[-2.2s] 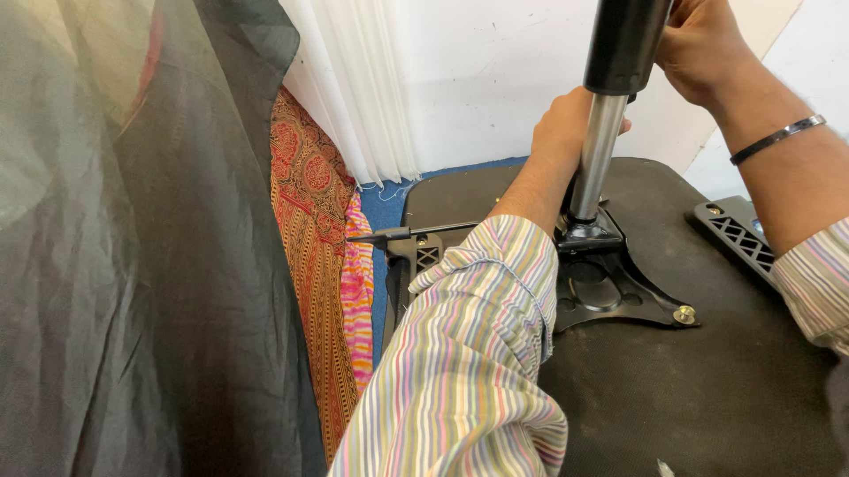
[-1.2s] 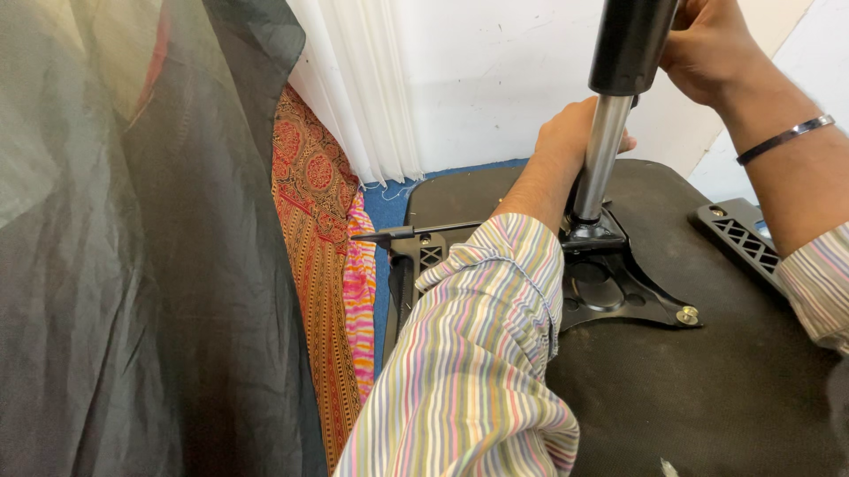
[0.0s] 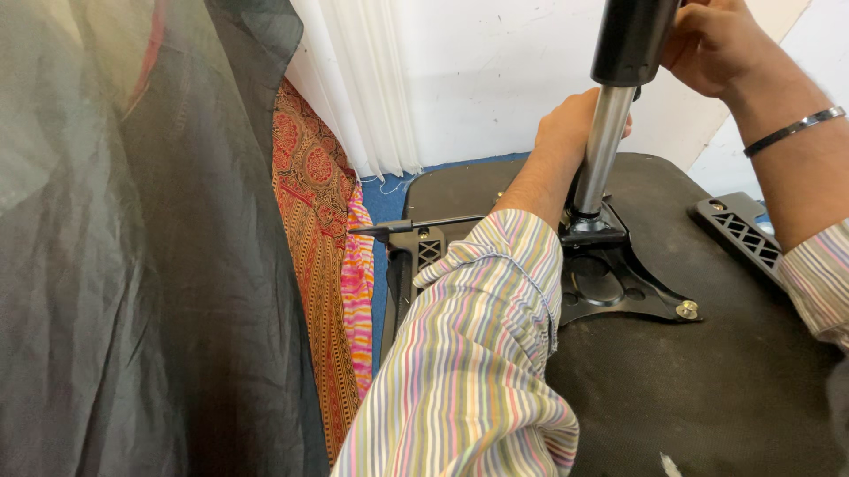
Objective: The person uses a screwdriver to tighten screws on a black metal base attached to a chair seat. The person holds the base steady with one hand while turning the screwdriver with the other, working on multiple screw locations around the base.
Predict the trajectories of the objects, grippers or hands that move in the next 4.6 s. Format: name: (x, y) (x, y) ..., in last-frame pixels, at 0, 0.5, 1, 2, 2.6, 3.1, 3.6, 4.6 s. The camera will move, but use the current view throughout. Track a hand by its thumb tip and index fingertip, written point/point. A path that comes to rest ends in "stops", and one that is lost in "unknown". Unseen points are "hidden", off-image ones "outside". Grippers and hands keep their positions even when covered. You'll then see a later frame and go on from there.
left hand: (624, 122)/(622, 128) (629, 139)/(617, 132) (627, 129)/(615, 110) (626, 135)/(611, 116) (627, 138)/(609, 119) (624, 133)/(610, 121) (627, 133)/(614, 114) (620, 132)/(610, 118)
right hand: (658, 25)/(655, 34) (652, 22)/(645, 29) (650, 25)/(647, 33) (636, 27)/(639, 32) (638, 37)/(640, 43) stops

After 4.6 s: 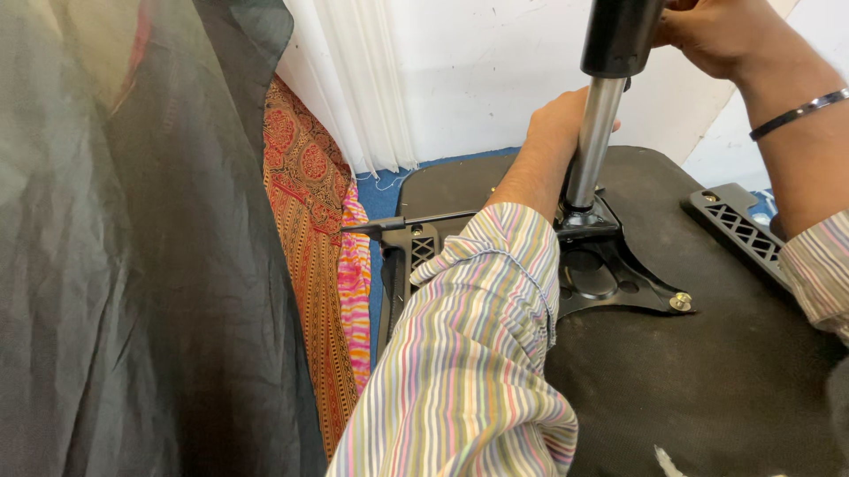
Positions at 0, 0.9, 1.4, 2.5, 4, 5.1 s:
black-handled screwdriver: (627, 85) (641, 82) (646, 80) hidden (532, 76) (519, 80)
left hand: (614, 124)/(603, 110) (628, 129)/(618, 116) (623, 126)/(614, 123) (615, 97)/(613, 102) (513, 173)/(502, 179) (520, 171)/(506, 179)
right hand: (629, 23)/(629, 30) outside/(644, 6) outside outside outside outside

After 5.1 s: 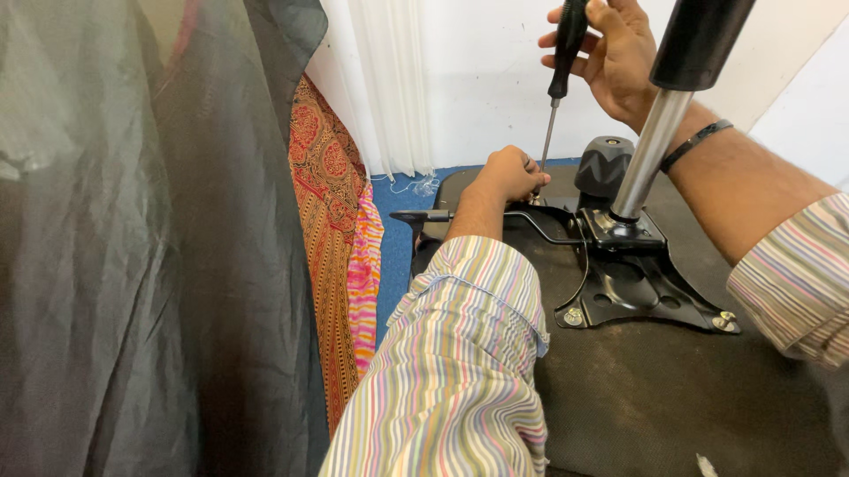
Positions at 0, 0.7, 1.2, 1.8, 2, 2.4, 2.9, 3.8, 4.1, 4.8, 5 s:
left hand: (550, 180)/(534, 187) (541, 180)/(530, 185) (537, 178)/(541, 176) (546, 176)/(533, 175) (542, 176)/(544, 172) (540, 179)/(544, 170) (539, 179)/(536, 177) (540, 175)/(530, 180) (542, 183)/(530, 184) (547, 176)/(539, 180) (549, 170)/(542, 177)
right hand: (593, 8)/(579, 4) (563, 15)/(557, 2) (581, 17)/outside (562, 28)/outside (591, 13)/(580, 1) (588, 17)/outside (566, 32)/(585, 5) (606, 8)/(581, 12) (578, 20)/(592, 3) (603, 14)/(590, 14) (628, 7)/(603, 15)

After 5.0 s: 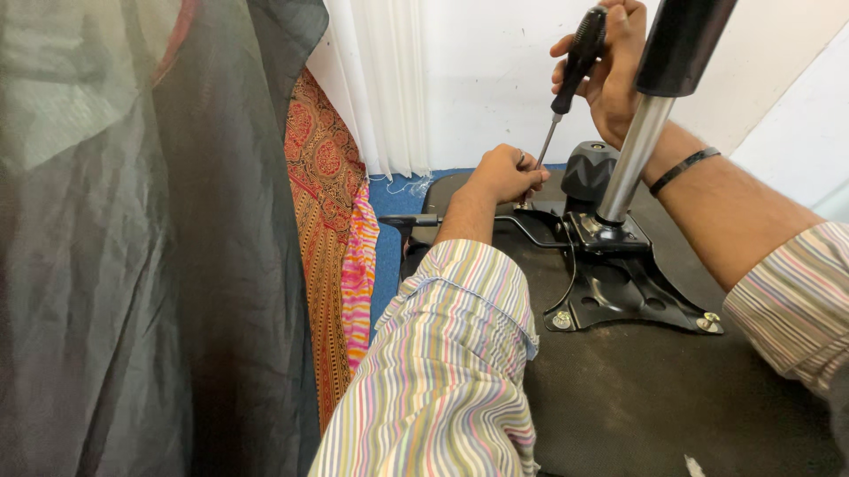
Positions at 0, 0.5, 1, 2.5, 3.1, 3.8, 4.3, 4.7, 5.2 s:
left hand: (546, 175)/(540, 181) (540, 175)/(537, 179) (544, 182)/(542, 181) (545, 177)/(542, 178) (546, 178)/(530, 185) (548, 184)/(537, 183) (537, 196)/(527, 186) (531, 194)/(519, 186) (526, 186)/(519, 183)
right hand: (626, 15)/(602, 24) (608, 23)/(585, 18) (575, 32)/(594, 11) (613, 8)/(590, 14) (591, 24)/(585, 20) (610, 4)/(572, 29) (619, 8)/(584, 30) (614, 4)/(583, 30) (636, 11)/(599, 41)

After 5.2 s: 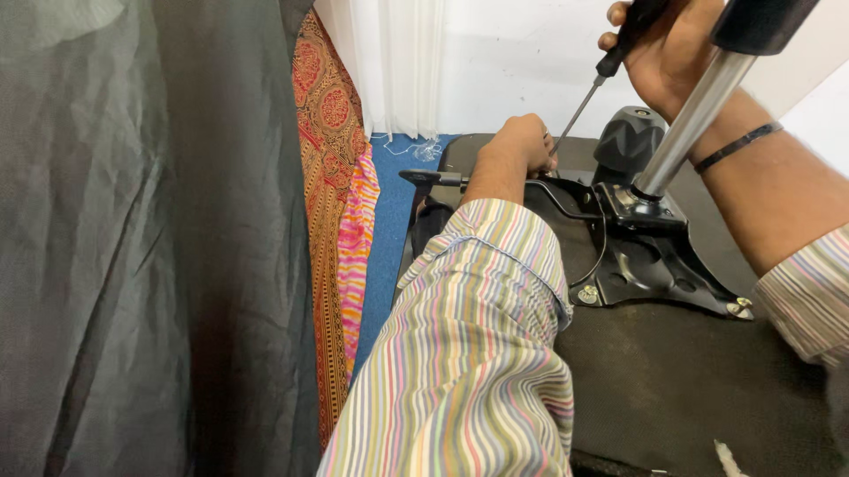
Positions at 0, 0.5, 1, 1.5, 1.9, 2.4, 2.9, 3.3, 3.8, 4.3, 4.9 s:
left hand: (546, 164)/(540, 161) (569, 152)/(555, 157) (574, 157)/(558, 160) (565, 157)/(553, 161) (561, 163)/(546, 163) (577, 141)/(553, 153) (574, 144)/(566, 146) (570, 143)/(567, 145) (564, 144)/(561, 151) (574, 146)/(565, 152) (571, 146)/(577, 146)
right hand: outside/(651, 5) outside outside outside (615, 6)/outside outside outside outside outside outside outside

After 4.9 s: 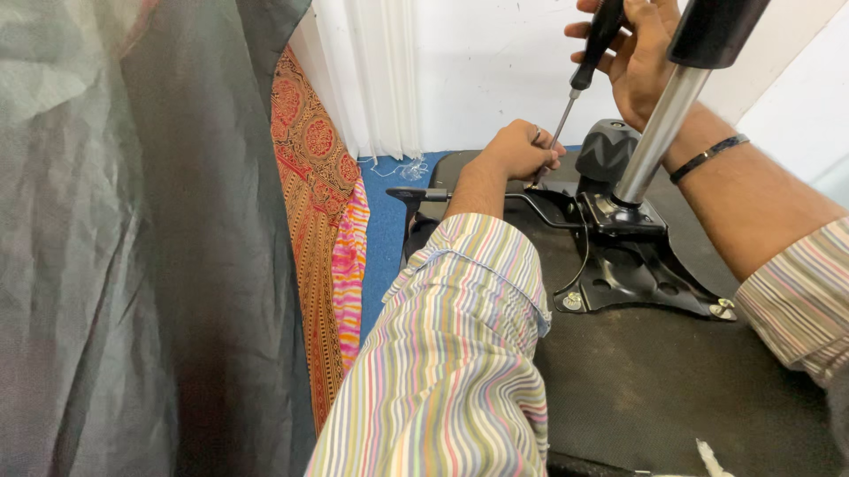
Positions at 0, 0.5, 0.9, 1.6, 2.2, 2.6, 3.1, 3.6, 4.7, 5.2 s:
black-handled screwdriver: (581, 80) (576, 82) (572, 84) (565, 84) (560, 87) (560, 83) (570, 83) (566, 81) (566, 84) (666, 53)
left hand: (552, 158)/(557, 157) (545, 161)/(541, 161) (546, 163)/(543, 162) (542, 172)/(542, 167) (540, 171)/(542, 168) (541, 170)/(545, 169) (538, 169)/(545, 167) (549, 169)/(554, 165) (551, 167)/(556, 165) (557, 120)/(545, 117)
right hand: (630, 10)/(607, 4) outside/(594, 6) outside/(587, 19) (587, 6)/(573, 7) outside/(578, 39) outside/(573, 19) outside/(600, 16) outside/(603, 23) outside/(570, 18) outside/(693, 20)

